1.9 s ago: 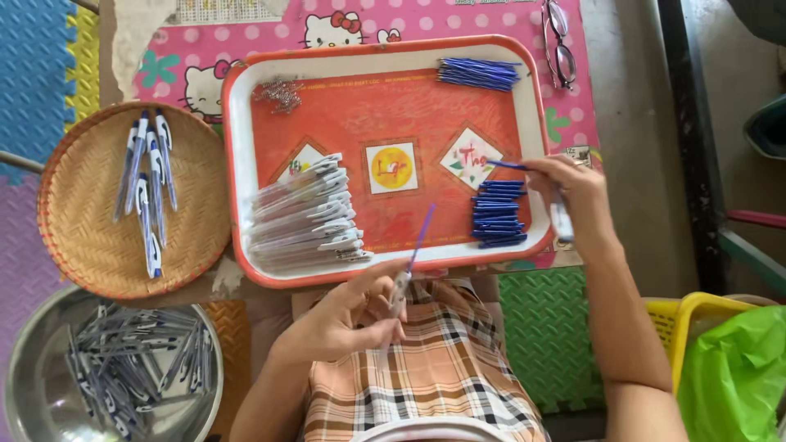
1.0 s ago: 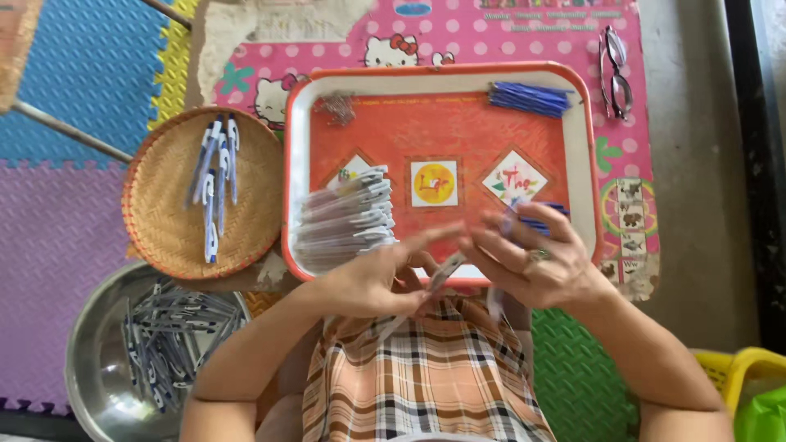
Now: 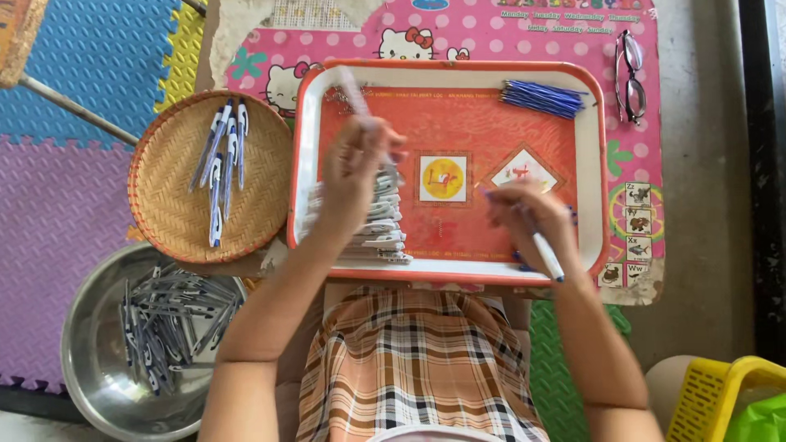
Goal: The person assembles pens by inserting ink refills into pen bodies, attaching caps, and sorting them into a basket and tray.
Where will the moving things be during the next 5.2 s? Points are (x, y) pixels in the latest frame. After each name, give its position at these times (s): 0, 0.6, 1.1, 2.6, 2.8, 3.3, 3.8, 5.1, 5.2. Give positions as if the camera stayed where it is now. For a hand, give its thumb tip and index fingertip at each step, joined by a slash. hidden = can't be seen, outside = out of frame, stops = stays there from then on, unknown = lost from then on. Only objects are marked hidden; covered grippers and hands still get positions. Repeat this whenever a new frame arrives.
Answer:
white and blue pen: (540, 246) (453, 247) (413, 99) (550, 285) (551, 299) (520, 294) (479, 360) (599, 223) (589, 223)
clear pen with white clip: (366, 120) (232, 236) (288, 243) hidden hidden hidden hidden hidden hidden
clear pen with white clip: (216, 141) (216, 141) (216, 141) (228, 135) (353, 223) (412, 258) (419, 258) (437, 299) (438, 298)
thin blue ink refill: (494, 196) (535, 119) (535, 119) hidden hidden hidden hidden hidden hidden
left hand: (382, 133)/(395, 139) (238, 234)/(249, 225) (300, 238)/(304, 231) (235, 157)/(231, 147) (371, 254)/(359, 209) (425, 293)/(420, 247) (426, 283)/(425, 242) (435, 319)/(454, 283) (437, 314)/(456, 281)
right hand: (495, 206)/(489, 195) (452, 241)/(445, 214) (387, 97)/(387, 93) (502, 258)/(482, 270) (477, 285)/(476, 277) (436, 275)/(450, 266) (421, 288)/(421, 295) (574, 206)/(564, 203) (570, 205)/(566, 201)

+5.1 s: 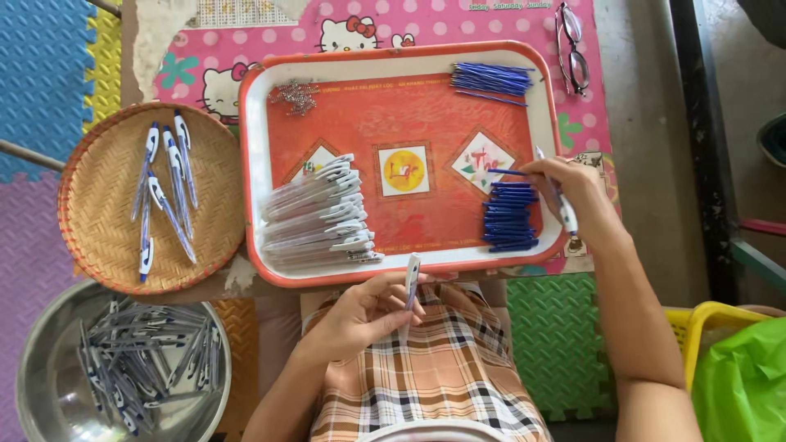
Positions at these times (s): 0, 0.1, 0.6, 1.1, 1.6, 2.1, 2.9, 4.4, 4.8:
white and blue pen: (559, 196) (549, 197) (515, 188) (496, 242) (469, 243) (499, 226) (474, 233) (505, 217) (458, 202)
clear pen with white clip: (410, 295) (410, 293) (398, 285) (417, 270) (366, 195) (375, 179) (396, 186) (382, 166) (358, 165)
blue pen plunger: (508, 172) (509, 174) (499, 188) hidden hidden hidden hidden hidden hidden
left hand: (410, 316)/(424, 276) (411, 310)/(426, 274) (401, 301)/(412, 266) (410, 290)/(417, 251) (356, 196)/(359, 180) (402, 188)/(397, 179) (399, 192)/(398, 179) (400, 168)/(398, 162) (376, 172)/(373, 165)
right hand: (533, 183)/(524, 181) (529, 182)/(525, 178) (494, 179)/(499, 170) (438, 242)/(437, 227) (423, 232)/(418, 216) (460, 204)/(453, 194) (433, 224)/(417, 215) (464, 189)/(464, 167) (432, 183)/(429, 177)

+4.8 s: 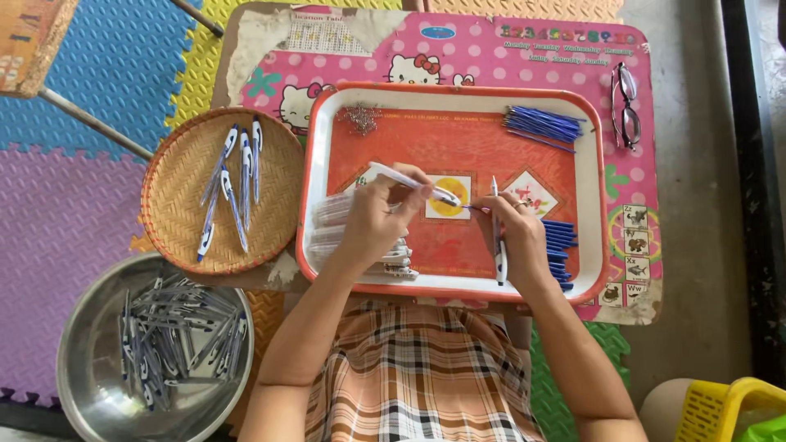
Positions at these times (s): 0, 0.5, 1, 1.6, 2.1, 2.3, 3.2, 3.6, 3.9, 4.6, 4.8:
white and blue pen: (499, 233) (552, 152) (517, 235) (496, 254) (493, 233) (436, 104) (409, 171) (398, 188) (488, 251) (539, 309) (533, 303)
clear pen with white clip: (415, 184) (371, 180) (402, 217) (391, 200) (351, 236) (323, 236) (364, 173) (344, 188) (348, 190) hidden hidden
clear pen with white clip: (235, 209) (235, 209) (235, 209) (235, 209) (235, 209) (235, 209) (235, 209) (232, 196) (239, 211) (408, 264) (426, 276)
thin blue ink refill: (474, 209) (531, 126) hidden hidden hidden hidden hidden hidden hidden hidden hidden
left hand: (429, 193)/(426, 186) (368, 174)/(373, 173) (421, 227)/(416, 206) (404, 220)/(401, 195) (367, 241)/(360, 228) (329, 236)/(326, 226) (225, 209)/(204, 194) (248, 206)/(236, 199) (254, 221)/(232, 196) (410, 303)/(409, 233) (423, 316)/(428, 248)
right hand: (475, 212)/(473, 205) (553, 134)/(548, 126) (465, 217)/(464, 206) (454, 243)/(442, 226) (444, 207)/(431, 203) (407, 99)/(396, 86) (392, 169)/(383, 156) (374, 187)/(365, 174) (438, 237)/(431, 243) (459, 292)/(468, 282) (446, 287)/(463, 281)

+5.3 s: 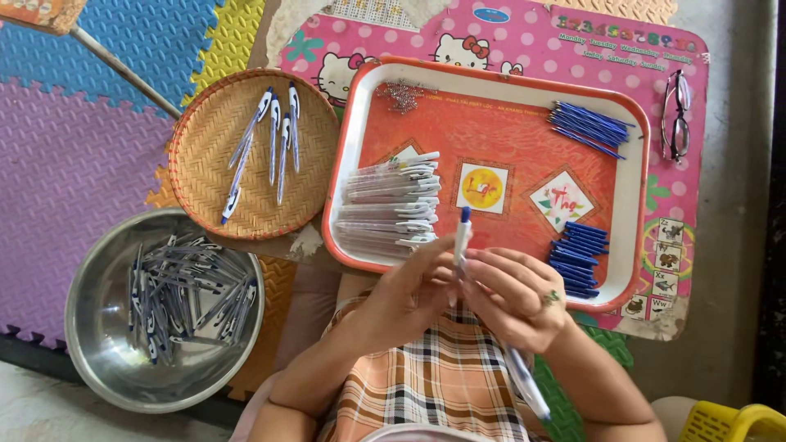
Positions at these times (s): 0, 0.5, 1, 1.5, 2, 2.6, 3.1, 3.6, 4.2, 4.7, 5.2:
white and blue pen: (518, 368) (580, 262) (754, 257) (629, 285) (540, 289) (544, 267) (527, 174) (612, 350) (602, 279) (525, 255) (429, 237)
clear pen with white clip: (459, 252) (478, 273) (453, 324) (468, 305) (473, 212) (460, 170) (375, 200) (333, 219) (342, 231) (385, 226) hidden
blue pen plunger: hidden hidden (626, 187) (595, 229) hidden hidden hidden hidden hidden hidden hidden
thin blue ink refill: hidden hidden (480, 281) (487, 260) hidden hidden (492, 309) (492, 309) hidden hidden hidden
left hand: (457, 292)/(463, 229) (469, 311)/(489, 257) (438, 352)/(480, 281) (455, 332)/(495, 257) (437, 197)/(497, 212) (457, 175)/(471, 181) (391, 214)/(400, 213) (346, 225)/(352, 222) (358, 218)/(371, 199) (386, 229)/(377, 220) (274, 173)/(272, 164)
right hand: (463, 282)/(462, 299) (483, 222)/(487, 231) (646, 200)/(656, 185) (603, 259)/(605, 237) (492, 253)/(498, 240) (488, 235)/(487, 228) (510, 144)/(504, 145) (539, 321)/(519, 312) (599, 235)/(592, 207) (491, 228)/(476, 200) (412, 222)/(409, 211)

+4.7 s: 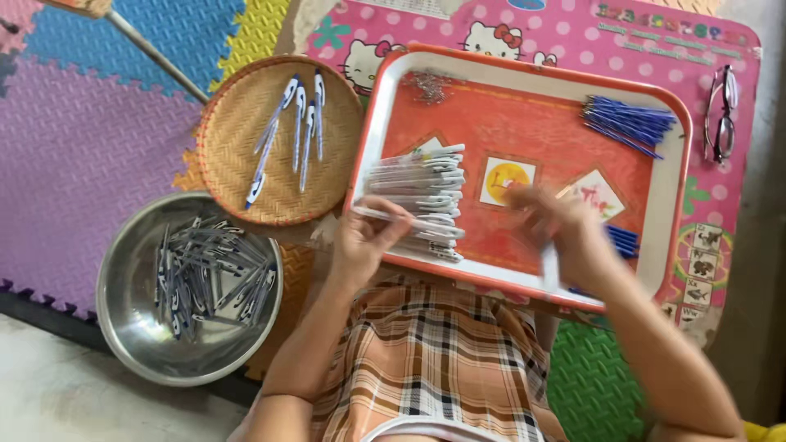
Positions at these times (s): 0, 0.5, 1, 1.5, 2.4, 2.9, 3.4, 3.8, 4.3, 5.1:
white and blue pen: (549, 258) (450, 235) (546, 305) (594, 327) (587, 369) (680, 262) (633, 272) (603, 248) (609, 175) (590, 259)
clear pen with white clip: (319, 113) (319, 113) (303, 95) (466, 272) (463, 266) (494, 329) (489, 326) (484, 314) (477, 301) (455, 232)
clear pen with white clip: (307, 146) (307, 146) (296, 126) (297, 137) stops
blue pen plunger: hidden hidden hidden hidden hidden (558, 222) (626, 221) (611, 215) (617, 210) (617, 210)
thin blue ink refill: hidden hidden hidden hidden hidden (528, 268) (533, 257) (520, 241) (512, 224) (556, 203)
left hand: (407, 224)/(398, 214) (296, 163)/(294, 154) (303, 104)/(300, 109) (471, 298)/(475, 249) (466, 290)/(468, 250) (491, 342)/(522, 274) (483, 338)/(519, 287) (480, 325)/(510, 273) (470, 315)/(501, 258) (443, 234)/(458, 218)
right hand: (515, 228)/(500, 198) (433, 218)/(431, 207) (498, 262)/(477, 252) (500, 295)/(516, 284) (493, 287)/(493, 272) (594, 186)/(559, 197) (656, 230)/(643, 223) (611, 219)/(620, 215) (624, 144)/(626, 135) (569, 202)/(564, 202)

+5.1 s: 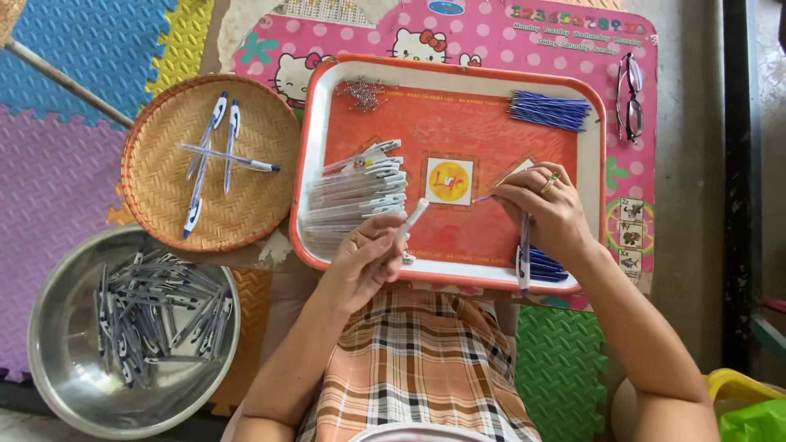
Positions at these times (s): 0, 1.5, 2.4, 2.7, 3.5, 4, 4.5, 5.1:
white and blue pen: (524, 246) (423, 156) (432, 203) (398, 190) (542, 206) (555, 236) (614, 281) (557, 303)
clear pen with white clip: (398, 236) (308, 202) (364, 166) (349, 161) hidden hidden hidden hidden
clear pen with white clip: (231, 157) (231, 157) (231, 157) (231, 157) (231, 157) (231, 157) (243, 162) (401, 248)
blue pen plunger: (549, 195) (549, 195) (549, 195) (549, 195) (533, 195) (538, 204) stops
left hand: (387, 238)/(401, 221) (301, 201)/(308, 191) (297, 226)/(284, 203) (270, 228)/(262, 209) (252, 227)/(250, 214) (248, 222)/(247, 211) (217, 152)/(217, 148) (410, 281)/(410, 252)
right hand: (500, 194)/(496, 194) (421, 124)/(418, 122) (416, 165)/(411, 152) (385, 165)/(378, 151) (530, 171)/(531, 164) (540, 205)/(540, 198) (576, 234)/(565, 213) (457, 283)/(472, 271)

